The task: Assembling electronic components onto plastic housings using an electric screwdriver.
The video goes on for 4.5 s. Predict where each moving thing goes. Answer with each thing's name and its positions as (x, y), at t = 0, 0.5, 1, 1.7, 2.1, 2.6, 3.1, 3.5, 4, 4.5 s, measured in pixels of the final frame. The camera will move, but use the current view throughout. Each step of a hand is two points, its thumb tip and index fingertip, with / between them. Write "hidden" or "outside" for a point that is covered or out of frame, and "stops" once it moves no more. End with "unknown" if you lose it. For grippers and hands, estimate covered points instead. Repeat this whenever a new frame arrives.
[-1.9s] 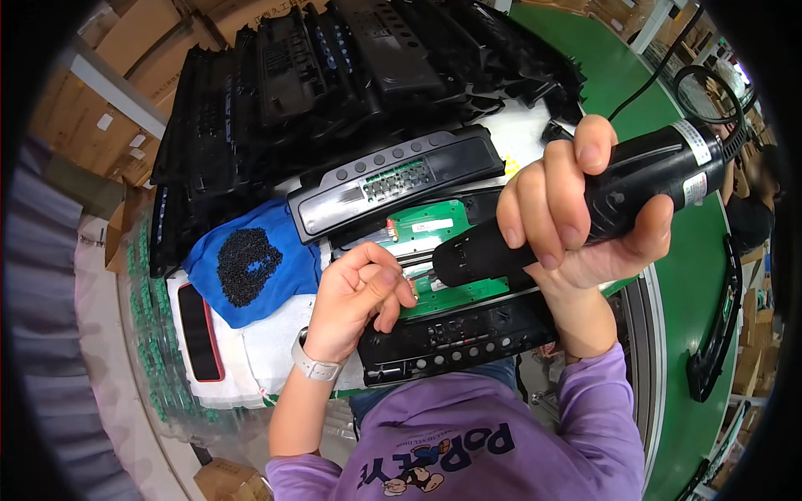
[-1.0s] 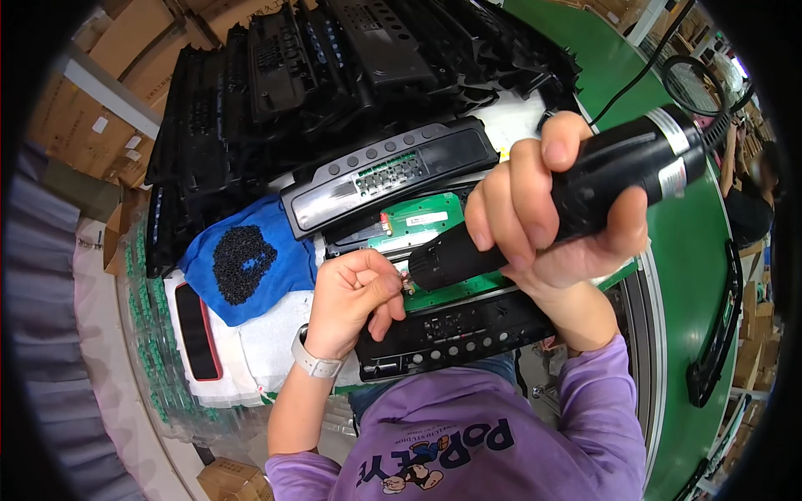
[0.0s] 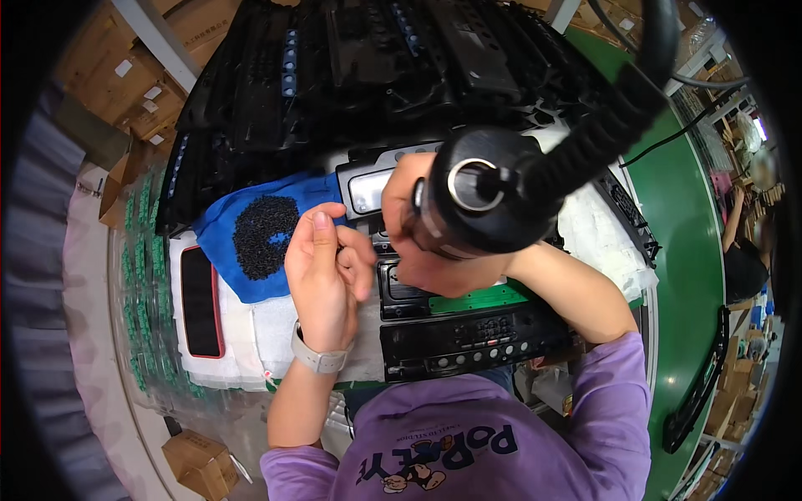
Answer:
black electric screwdriver: (476, 200) (599, 156) (637, 184) (627, 181) (619, 173) (612, 176) (605, 177) (603, 211) (569, 234) (569, 245)
left hand: (321, 215)/(340, 212) (376, 228)/(376, 220) (403, 241)/(416, 258) (415, 258)/(422, 255) (418, 265)/(422, 259) (424, 271)/(425, 262) (423, 270)/(424, 263) (383, 227)/(409, 223) (398, 228)/(421, 241) (433, 250)/(432, 252)
right hand: (400, 257)/(404, 233) (602, 208)/(508, 138) (730, 223)/(632, 130) (709, 199)/(612, 121) (722, 191)/(601, 93) (718, 182)/(593, 87) (709, 165)/(600, 84) (636, 241)/(542, 180) (520, 296)/(500, 220) (527, 302)/(495, 222)

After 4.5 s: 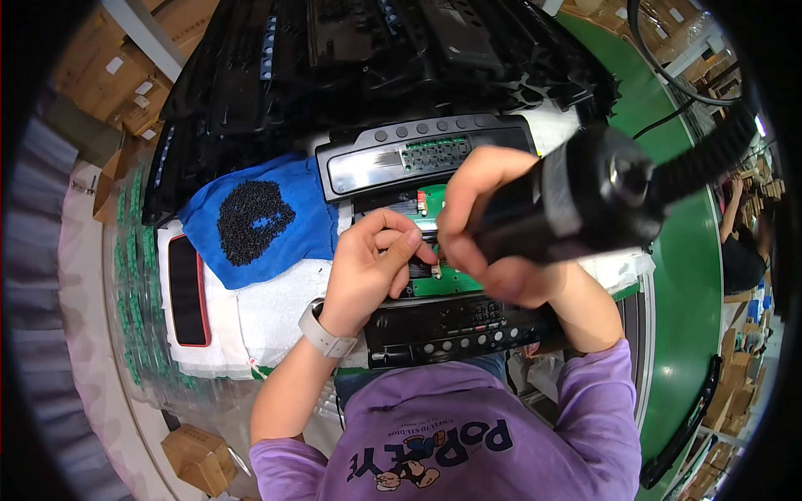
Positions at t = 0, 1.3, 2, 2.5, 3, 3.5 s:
black electric screwdriver: (551, 213) (595, 172) (584, 215) (609, 190) (609, 200) (594, 204)
left hand: (415, 229)/(415, 232) (386, 217)/(400, 208) (397, 215)/(407, 224) (427, 252)/(426, 261) (431, 267)/(431, 270) (386, 222)/(411, 216)
right hand: (502, 273)/(471, 193) (584, 202)/(532, 158) (532, 255)/(517, 195) (689, 187)/(627, 134) (686, 202)/(626, 149) (575, 268)/(522, 195)

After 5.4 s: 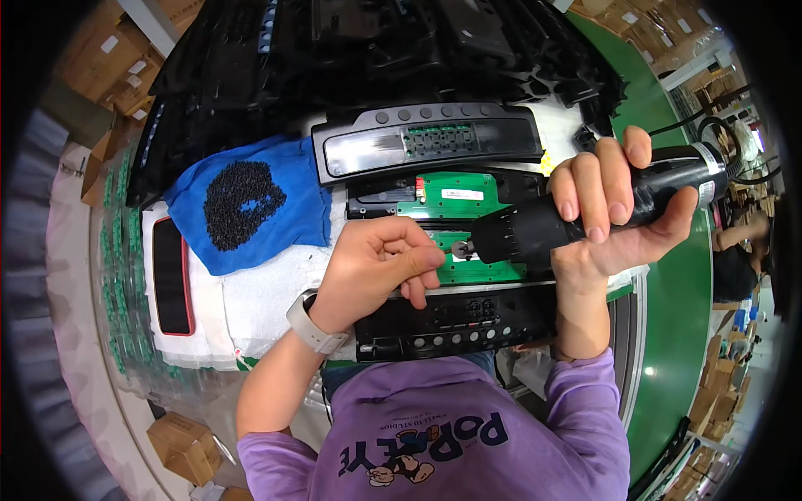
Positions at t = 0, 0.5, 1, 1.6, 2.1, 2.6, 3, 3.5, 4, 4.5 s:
black electric screwdriver: (599, 207) (600, 216) (594, 253) (567, 337) (626, 240) (623, 225) (614, 216) (615, 210) (644, 200) (634, 206)
left hand: (436, 253)/(434, 260) (436, 249)/(439, 262) (406, 213)/(424, 205) (413, 213)/(428, 216) (417, 230)/(418, 229) (437, 258)/(435, 263) (435, 258)/(438, 267) (425, 239)/(431, 252) (352, 199)/(363, 178) (371, 203)/(387, 189)
right hand: (698, 197)/(647, 147) (703, 218)/(649, 150) (623, 351)/(548, 257) (538, 410)/(519, 353) (713, 278)/(672, 216) (712, 241)/(665, 177) (702, 214)/(654, 161) (697, 197)/(645, 144) (644, 215)/(597, 167) (584, 232)/(580, 204)

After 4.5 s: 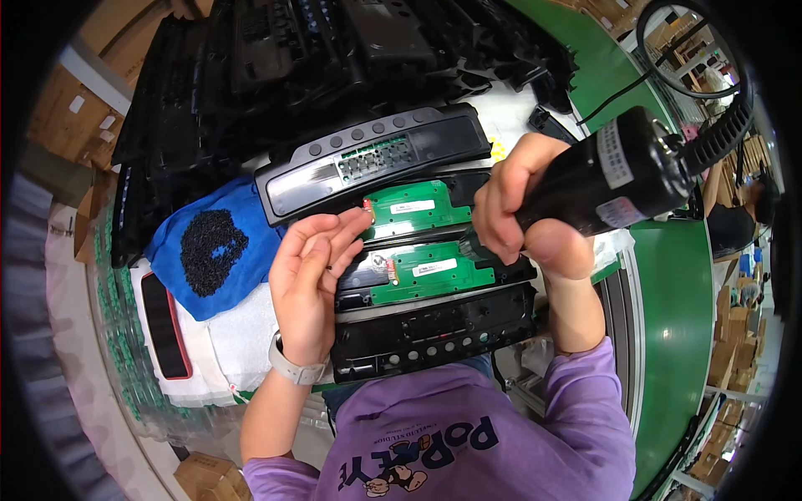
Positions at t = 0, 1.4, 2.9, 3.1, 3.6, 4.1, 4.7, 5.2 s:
black electric screwdriver: (579, 190) (564, 202) (572, 254) (568, 258) (582, 221) (570, 220) (558, 210) (587, 308)
left hand: (319, 234)/(332, 218) (376, 269)/(382, 268) (353, 241)/(367, 246) (367, 251)/(375, 254) (381, 274)/(383, 280) (386, 282)/(389, 278) (395, 299)/(389, 284) (211, 273)/(190, 262)
right hand: (520, 232)/(515, 201) (681, 188)/(605, 127) (488, 303)/(498, 260) (492, 313)/(494, 250) (687, 214)/(608, 149) (668, 218)/(590, 160) (629, 161)/(565, 132) (582, 396)/(552, 295)

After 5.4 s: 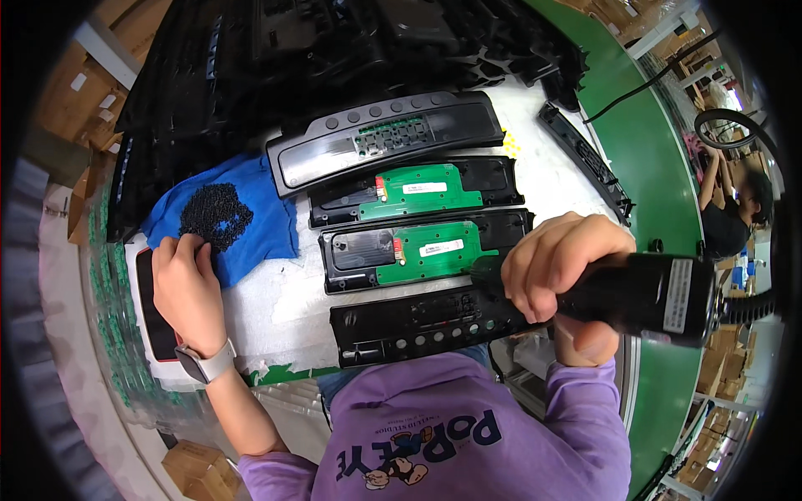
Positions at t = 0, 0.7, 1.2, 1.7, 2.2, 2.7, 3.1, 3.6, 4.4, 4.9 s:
black electric screwdriver: (601, 291) (601, 262) (618, 208) (595, 210) (578, 217) (550, 197) (477, 239) (442, 287) (550, 191) (544, 189)
left hand: (203, 247)/(193, 238) (212, 237)/(204, 239) (373, 260)/(381, 241) (375, 265)/(382, 249) (369, 266)/(377, 247) (358, 253)/(372, 239) (351, 238)/(360, 228) (356, 234)/(366, 224) (375, 272)/(381, 255) (379, 277)/(376, 262)
right hand: (601, 360)/(565, 282) (607, 346)/(550, 267) (718, 237)/(655, 147) (707, 222)/(627, 138) (703, 230)/(608, 138) (661, 162)/(554, 108) (420, 298)/(395, 218) (358, 358)/(352, 292) (681, 177)/(582, 103) (636, 135)/(544, 100)

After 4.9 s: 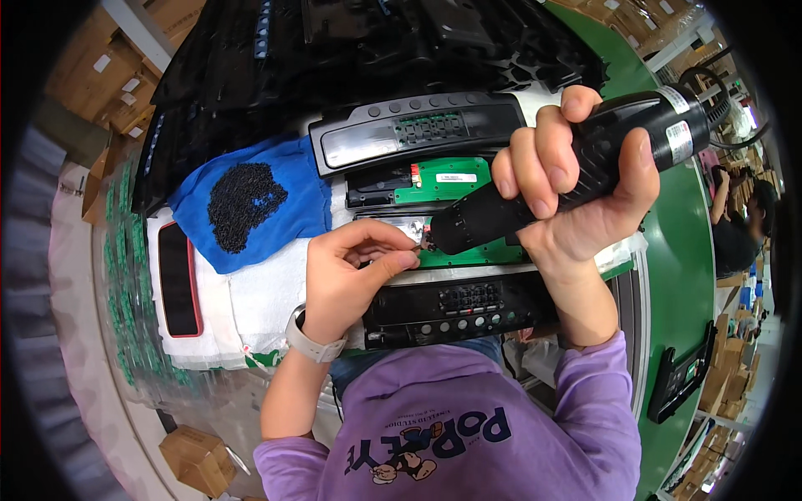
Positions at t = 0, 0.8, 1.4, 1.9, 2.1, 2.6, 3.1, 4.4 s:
black electric screwdriver: (576, 175) (584, 182) (589, 184) (579, 196) (584, 194) (590, 192) (603, 193) (645, 216)
left hand: (413, 260)/(411, 246) (419, 251)/(417, 238) (333, 236)/(330, 234) (455, 259)/(454, 256) (384, 232)/(384, 221) (235, 192)/(229, 196) (329, 220)/(333, 206) (422, 272)/(418, 241)
right hand: (651, 134)/(578, 100) (644, 129)/(607, 118) (649, 138)/(607, 121) (655, 153)/(592, 132) (654, 152)/(595, 132) (653, 155)/(603, 138) (680, 164)/(627, 136) (679, 237)/(626, 186)

